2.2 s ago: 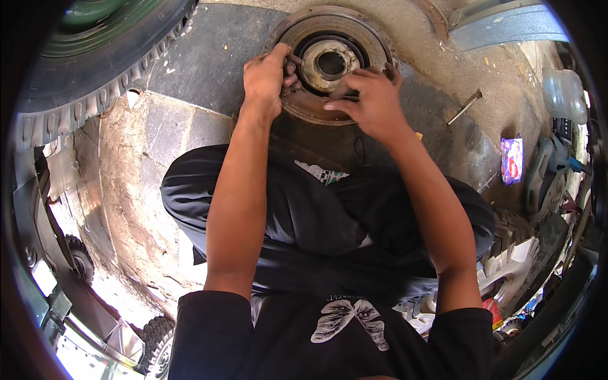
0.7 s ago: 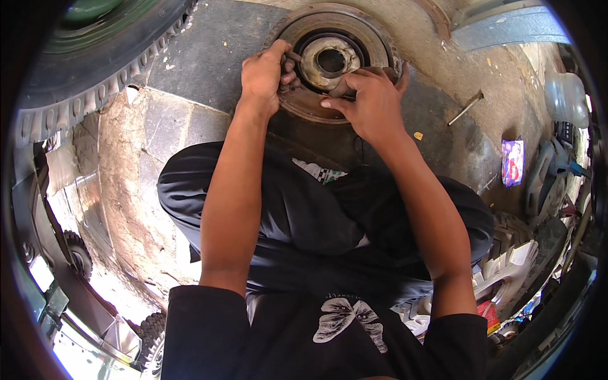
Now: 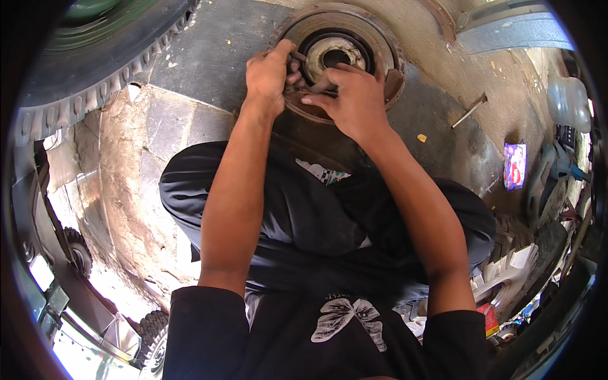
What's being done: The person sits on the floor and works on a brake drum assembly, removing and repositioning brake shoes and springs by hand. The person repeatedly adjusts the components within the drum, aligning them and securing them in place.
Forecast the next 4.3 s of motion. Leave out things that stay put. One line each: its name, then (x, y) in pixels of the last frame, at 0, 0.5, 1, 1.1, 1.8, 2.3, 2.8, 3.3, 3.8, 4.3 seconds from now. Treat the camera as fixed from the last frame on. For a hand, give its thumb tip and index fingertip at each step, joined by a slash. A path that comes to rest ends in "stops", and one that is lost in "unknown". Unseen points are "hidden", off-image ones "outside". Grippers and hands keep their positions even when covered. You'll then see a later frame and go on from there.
small piece of sandpaper: (321, 90) (336, 91) (351, 97) (343, 94) (351, 97) (341, 93) (322, 88) (333, 88) (345, 98) (339, 101)
right hand: (312, 100)/(330, 90) (320, 101)/(338, 93) (329, 104)/(345, 95) (323, 102)/(339, 93) (330, 105)/(345, 96) (322, 103)/(340, 92) (313, 98)/(332, 89) (319, 98)/(338, 90) (327, 106)/(342, 97) (324, 109)/(334, 97)

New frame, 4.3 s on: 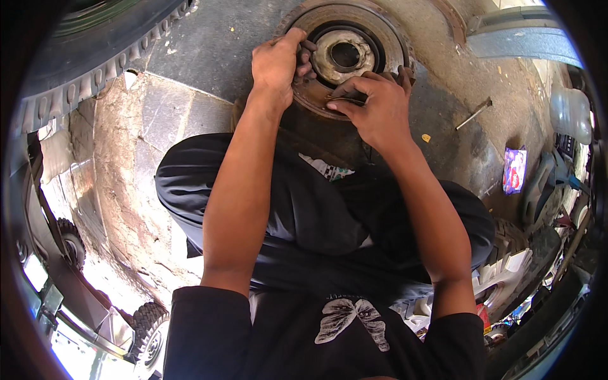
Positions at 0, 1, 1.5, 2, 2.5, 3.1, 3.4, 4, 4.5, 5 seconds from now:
small piece of sandpaper: (348, 97) (331, 89) (335, 89) (358, 92) (377, 89) (359, 92) (383, 91) (385, 92) (365, 93) (364, 95)
right hand: (332, 104)/(342, 92) (320, 99)/(334, 89) (324, 97)/(342, 90) (341, 98)/(359, 88) (356, 96)/(371, 87) (344, 100)/(358, 90) (366, 100)/(376, 90) (364, 102)/(372, 90) (353, 103)/(364, 87) (348, 105)/(361, 68)

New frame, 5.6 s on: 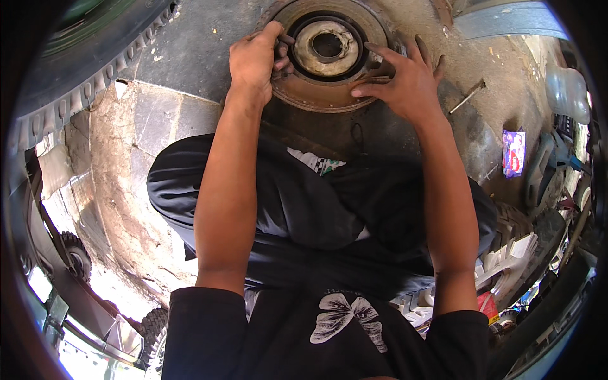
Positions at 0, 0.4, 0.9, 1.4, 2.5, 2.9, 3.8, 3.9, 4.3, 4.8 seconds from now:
small piece of sandpaper: (373, 79) (367, 77) (433, 36) (378, 69) (375, 86) (373, 87) (369, 79) (380, 79) (383, 83) (399, 70)
short metal punch: (286, 39) (284, 40) (288, 37) (302, 55) (317, 67) (308, 65) (310, 68) (317, 77) (315, 75) (301, 49)
left hand: (283, 27)/(286, 38) (282, 27)/(285, 37) (287, 22)/(291, 37) (353, 57)/(343, 59) (363, 90)/(352, 75) (357, 96)/(346, 76) (354, 74)/(357, 60) (362, 83)/(368, 63) (361, 91)/(364, 71) (300, 21)/(308, 53)
right hand: (351, 91)/(365, 44) (346, 92)/(354, 58) (423, 34)/(425, 28) (382, 72)/(377, 58) (373, 92)/(365, 71) (383, 86)/(370, 72) (376, 85)/(370, 69) (379, 85)/(375, 68) (375, 84)/(370, 69) (392, 68)/(397, 58)

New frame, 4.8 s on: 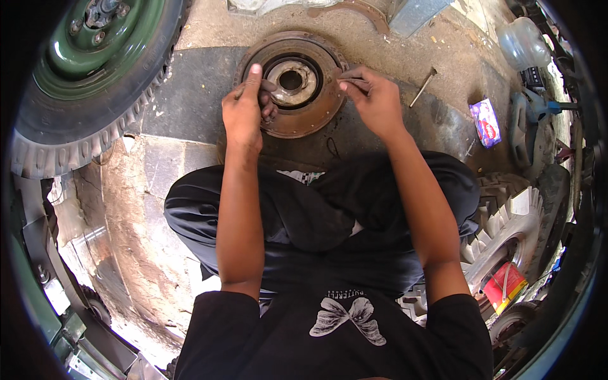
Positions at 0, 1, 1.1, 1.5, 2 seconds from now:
small piece of sandpaper: (348, 83) (330, 99) (332, 82) (326, 96) (329, 92)
left hand: (261, 66)/(273, 88) (249, 78)/(262, 92) stops
right hand: (341, 83)/(344, 74) (330, 93)/(330, 87) (330, 89)/(330, 84) (328, 90)/(327, 85) (330, 93)/(331, 88)

